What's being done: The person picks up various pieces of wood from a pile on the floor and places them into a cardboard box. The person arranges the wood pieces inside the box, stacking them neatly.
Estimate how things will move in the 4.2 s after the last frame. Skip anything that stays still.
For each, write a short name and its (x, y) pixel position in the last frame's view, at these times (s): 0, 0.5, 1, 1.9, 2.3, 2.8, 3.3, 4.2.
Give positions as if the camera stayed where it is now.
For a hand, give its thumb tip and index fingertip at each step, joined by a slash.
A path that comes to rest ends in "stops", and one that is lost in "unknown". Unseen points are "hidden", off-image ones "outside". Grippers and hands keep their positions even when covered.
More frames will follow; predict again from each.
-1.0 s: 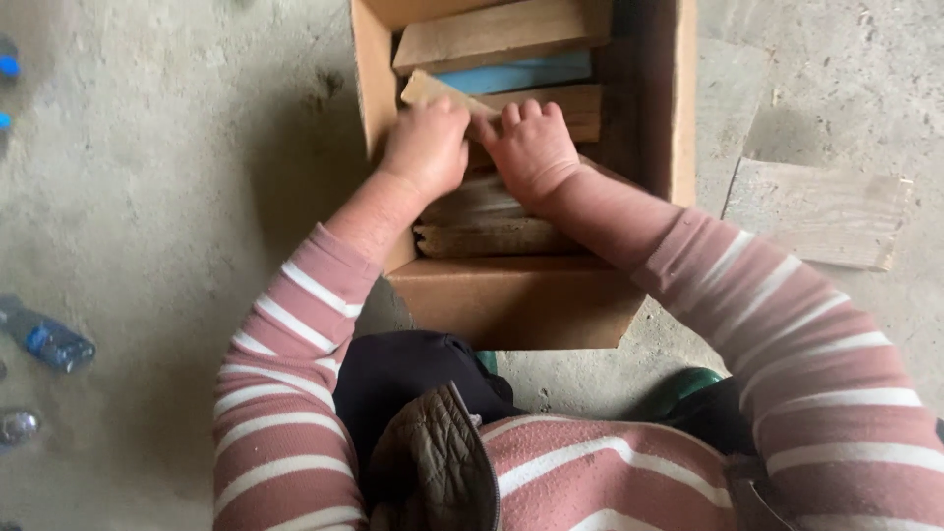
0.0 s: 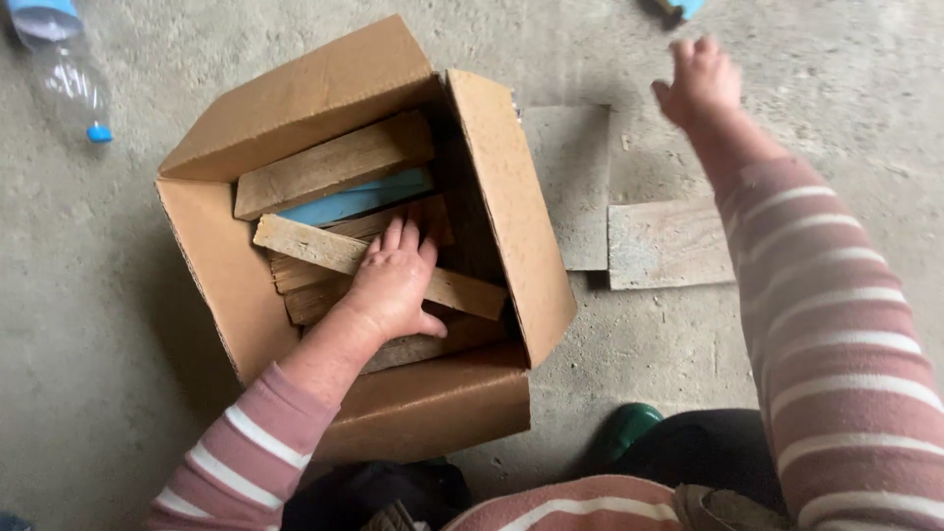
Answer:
narrow light wooden slat: (378, 267) (378, 267) (378, 267) (378, 267) (348, 261) (376, 249) (366, 264) (394, 242)
short blue painted plank: (679, 7) (696, 23) (710, 36) (515, 137) (364, 320) (378, 325) stops
pale weathered wood-grain board: (679, 243) (679, 243) (679, 243) (679, 243) (679, 243) (679, 243) (682, 232) (711, 216)
left hand: (436, 329)/(429, 239) (434, 328)/(430, 231) (432, 320)/(428, 227) (376, 279)/(361, 209) (287, 262)/(258, 229) (345, 299)/(332, 264) (419, 321)/(415, 296) (405, 320)/(401, 295)

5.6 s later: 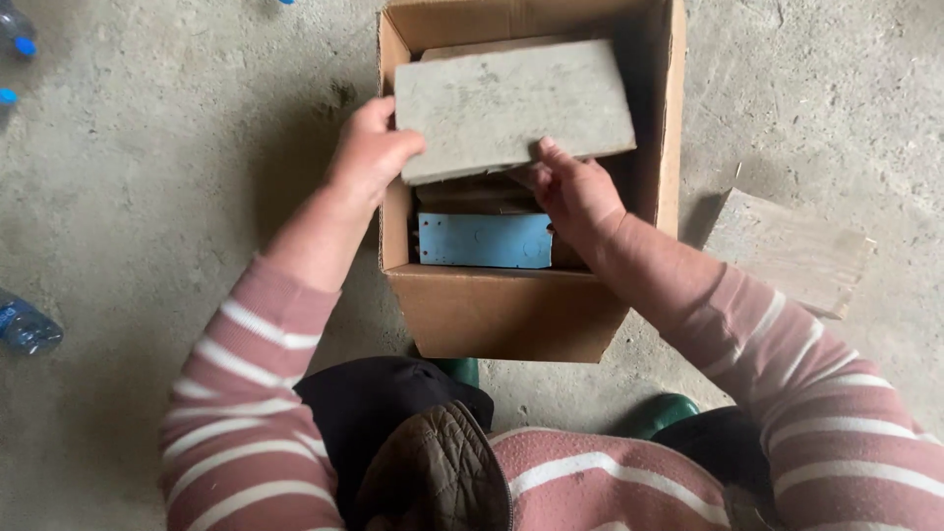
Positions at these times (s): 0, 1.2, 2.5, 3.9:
wide grey board: (513, 109) (554, 91) stops
pale weathered wood-grain board: (786, 252) (769, 255) (725, 80) (481, 209)
left hand: (421, 142)/(420, 108) (520, 168)/(520, 144) (502, 92)/(495, 77) (384, 137)/(345, 105)
right hand: (544, 143)/(548, 155) (759, 275)/(808, 200) (811, 170)/outside (530, 227)/(520, 183)

